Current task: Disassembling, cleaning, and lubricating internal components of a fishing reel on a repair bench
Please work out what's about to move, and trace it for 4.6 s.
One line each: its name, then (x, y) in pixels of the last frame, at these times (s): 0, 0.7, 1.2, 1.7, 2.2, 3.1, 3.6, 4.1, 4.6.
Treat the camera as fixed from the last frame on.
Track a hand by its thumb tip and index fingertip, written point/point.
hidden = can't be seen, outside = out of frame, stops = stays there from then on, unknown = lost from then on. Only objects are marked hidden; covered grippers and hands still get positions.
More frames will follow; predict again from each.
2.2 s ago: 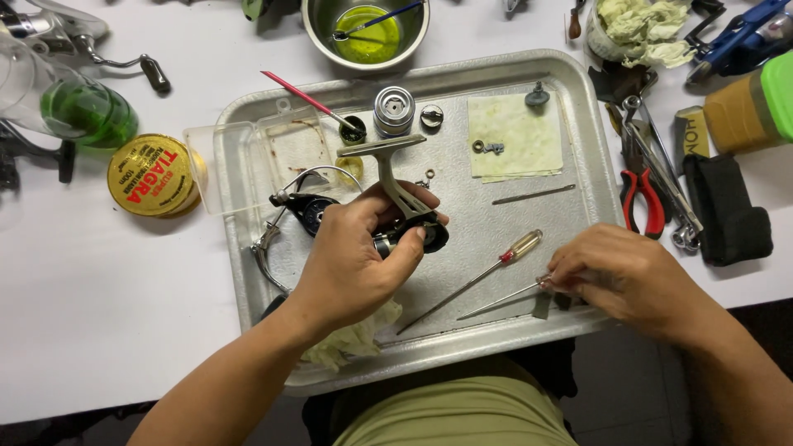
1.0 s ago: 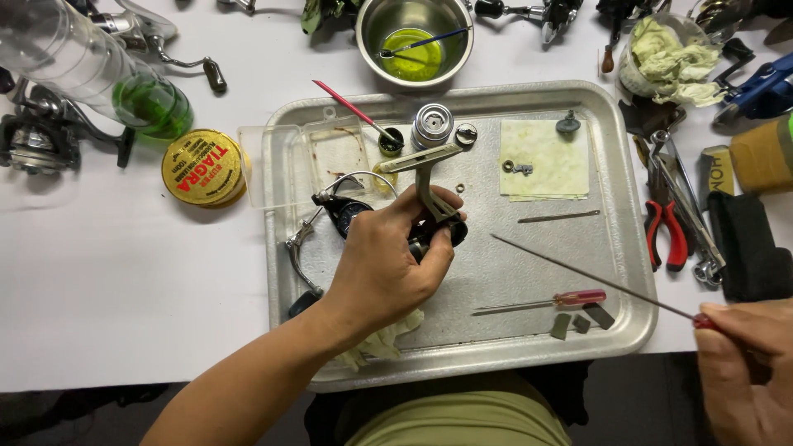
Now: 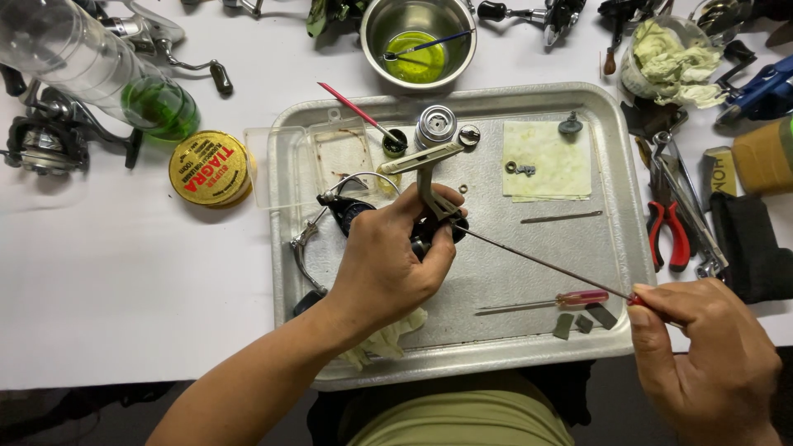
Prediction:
long screwdriver with clear and red handle: (570, 273) (565, 279) (549, 278) (554, 273) (551, 266) (546, 270) (528, 267) stops
left hand: (446, 230)/(456, 206) (439, 227)/(454, 193) (428, 215)/(432, 198) (433, 218)/(430, 209) (435, 216)/(432, 203) (436, 220)/(447, 188) (428, 213)/(439, 181) (433, 219)/(436, 197) (429, 223)/(436, 209)
right hand: (639, 309)/(648, 297) (618, 319)/(642, 306) (590, 314)/(621, 298) (608, 300)/(623, 289) (619, 291)/(614, 286) (594, 291)/(586, 289) (572, 287)/(546, 293) (562, 284)/(553, 264) (549, 276)/(545, 274)

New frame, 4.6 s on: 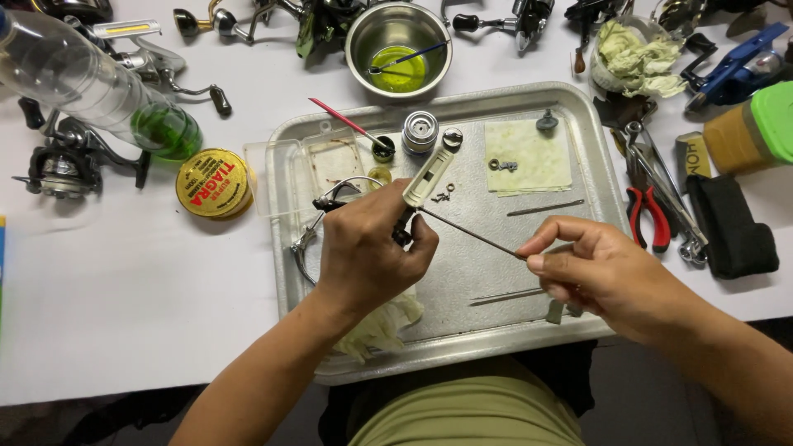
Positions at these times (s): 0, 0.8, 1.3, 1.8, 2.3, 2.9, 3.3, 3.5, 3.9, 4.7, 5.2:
fishing reel body with silver foot: (414, 203) (403, 191) (414, 195) (409, 208) (425, 213) (390, 194) (397, 194) (400, 197) (400, 199) (398, 182) (297, 145)
long screwdriver with clear and red handle: (498, 247) (487, 232) (495, 244) (488, 245) (486, 241) (502, 225) (502, 264) (501, 271) (495, 279) (502, 280) (520, 270)
left hand: (411, 219)/(416, 206) (411, 215)/(414, 177) (422, 219)/(412, 206) (417, 217)/(422, 196) (418, 220)/(425, 194) (421, 212)/(420, 188) (383, 177)/(412, 176) (389, 180)/(418, 180) (388, 179)/(417, 175) (384, 184)/(414, 162) (298, 169)/(274, 116)
right hand: (528, 263)/(525, 261) (521, 256)/(509, 245) (513, 263)/(497, 254) (518, 271)/(492, 250) (538, 267)/(493, 240) (534, 246)/(510, 229) (527, 269)/(510, 259) (520, 269)/(507, 265) (513, 280)/(500, 269) (517, 284)/(508, 267) (528, 172)/(543, 175)

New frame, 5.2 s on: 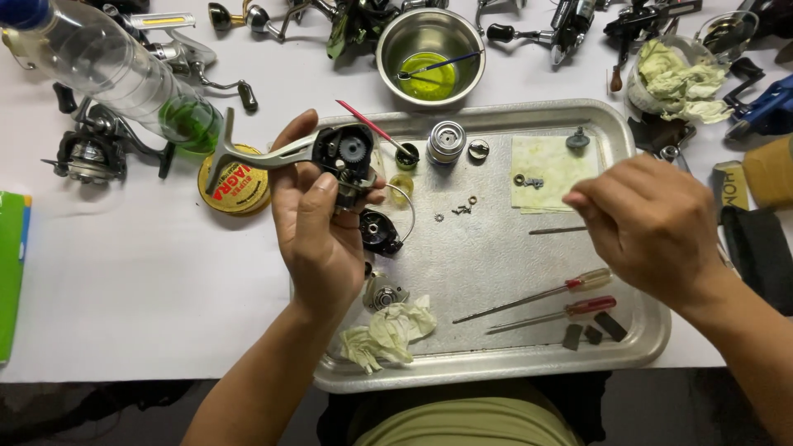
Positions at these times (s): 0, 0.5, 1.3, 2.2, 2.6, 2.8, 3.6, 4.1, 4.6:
fishing reel body with silver foot: (330, 154) (311, 149) (313, 155) (333, 160) (338, 159) (340, 159) stops
pink-handled paintbrush: (373, 126) (356, 123) (352, 83) (395, 136) (394, 123) (393, 118) (386, 132) (385, 129) (390, 124)
left hand: (330, 179)/(308, 122) (308, 166)/(290, 117) (302, 167)/(287, 112) (323, 168)/(318, 119) (326, 170)/(323, 122) (327, 170)/(326, 121) (331, 171)/(329, 123) stops
right hand: (564, 196)/(578, 200) (382, 119)/(382, 108) (366, 96)/(361, 87) (408, 144)/(410, 134) (407, 137)/(411, 126) (407, 131)/(400, 123) (401, 144)/(393, 134) (397, 139)/(395, 130) (396, 135)/(397, 127)

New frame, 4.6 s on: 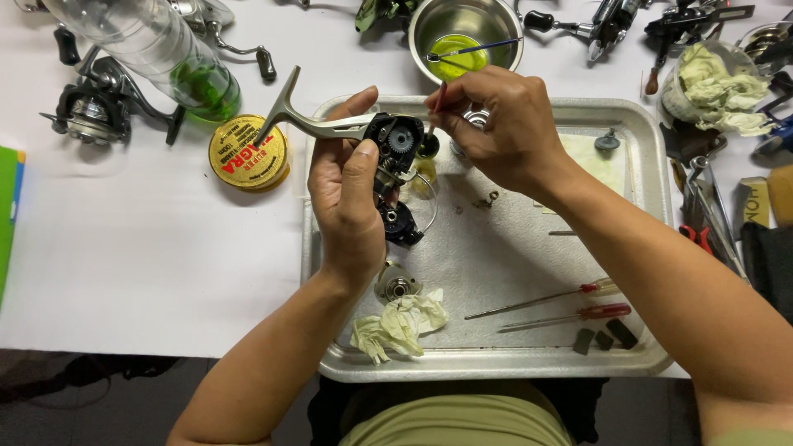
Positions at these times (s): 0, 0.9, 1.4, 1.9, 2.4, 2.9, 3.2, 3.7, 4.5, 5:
fishing reel body with silver foot: (380, 136) (384, 137) (386, 138) (386, 137) (388, 136) (426, 157) (471, 190) (484, 214) stops
pink-handled paintbrush: (439, 103) (428, 103) (441, 108) (448, 103) (476, 78) (675, 65) (700, 187) (628, 256) (595, 256) (595, 247)
left hand: (370, 147)/(371, 97) (375, 149)/(374, 99) (375, 149)/(376, 98) (375, 149)/(376, 99) (378, 147)/(379, 97) (409, 150)/(433, 122) (466, 186)/(484, 165) (483, 206)/(495, 191) (486, 208)/(496, 195) (487, 211)/(499, 197)
right hand: (429, 117)/(432, 108) (430, 110)/(416, 103) (453, 117)/(427, 118) (462, 114)/(430, 118) (471, 89)/(461, 86) (690, 64)/(675, 60) (714, 193)/(719, 179) (612, 258)/(629, 251) (575, 256)/(586, 253) (575, 244)/(592, 244)

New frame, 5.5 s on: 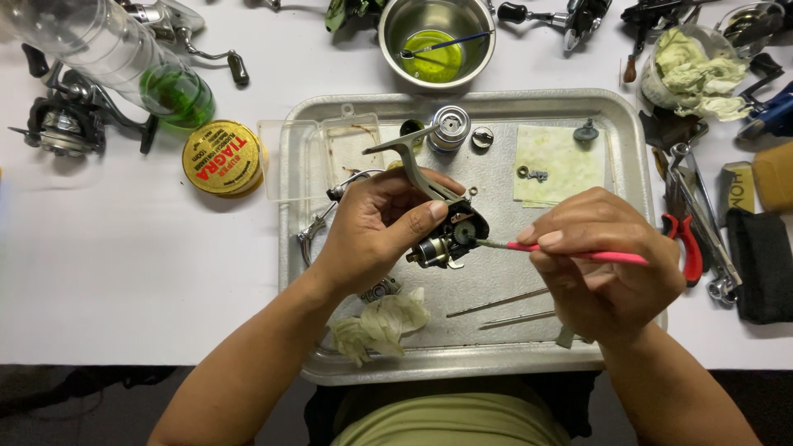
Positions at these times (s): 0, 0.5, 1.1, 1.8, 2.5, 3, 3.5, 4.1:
pink-handled paintbrush: (560, 251) (554, 237) (558, 251) (528, 269) (545, 252) (544, 254) (556, 248) (553, 255)
right hand: (539, 247)/(554, 246) (534, 237)/(543, 233) (531, 246)/(545, 245) (510, 271)/(515, 267) (528, 251)/(539, 250) (524, 250)/(539, 249) (532, 240)/(546, 242) (523, 249)/(540, 247)

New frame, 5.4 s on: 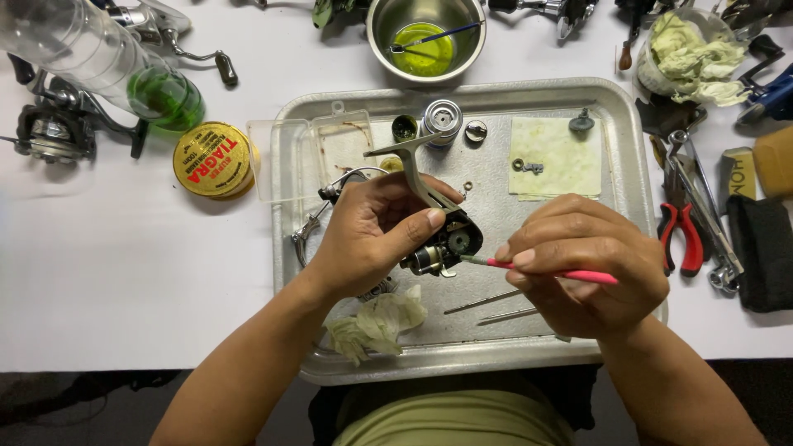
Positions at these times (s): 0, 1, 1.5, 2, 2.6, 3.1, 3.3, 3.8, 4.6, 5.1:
fishing reel body with silver foot: (440, 224) (349, 144) (345, 149) (353, 150) (356, 152) (357, 151) (357, 151) (360, 152) (410, 190) (420, 207)
pink-handled paintbrush: (539, 269) (489, 134) (418, 113) (421, 112) (425, 109) (428, 109) (427, 110) (436, 105) (580, 215) (529, 221)
left hand: (440, 214)/(456, 202) (325, 143)/(332, 121) (324, 147)/(330, 123) (332, 147)/(341, 123) (333, 147)/(340, 124) (334, 147)/(341, 125) (336, 149)/(343, 126) (338, 147)/(345, 125) (400, 182)/(413, 163) (420, 198)/(431, 182)
right hand: (512, 268)/(524, 260) (479, 135)/(489, 125) (411, 118)/(408, 111) (412, 119)/(410, 107) (411, 118)/(413, 106) (412, 113)/(419, 104) (413, 113)/(419, 108) (421, 106)/(424, 106) (558, 220)/(599, 208) (513, 214)/(532, 214)

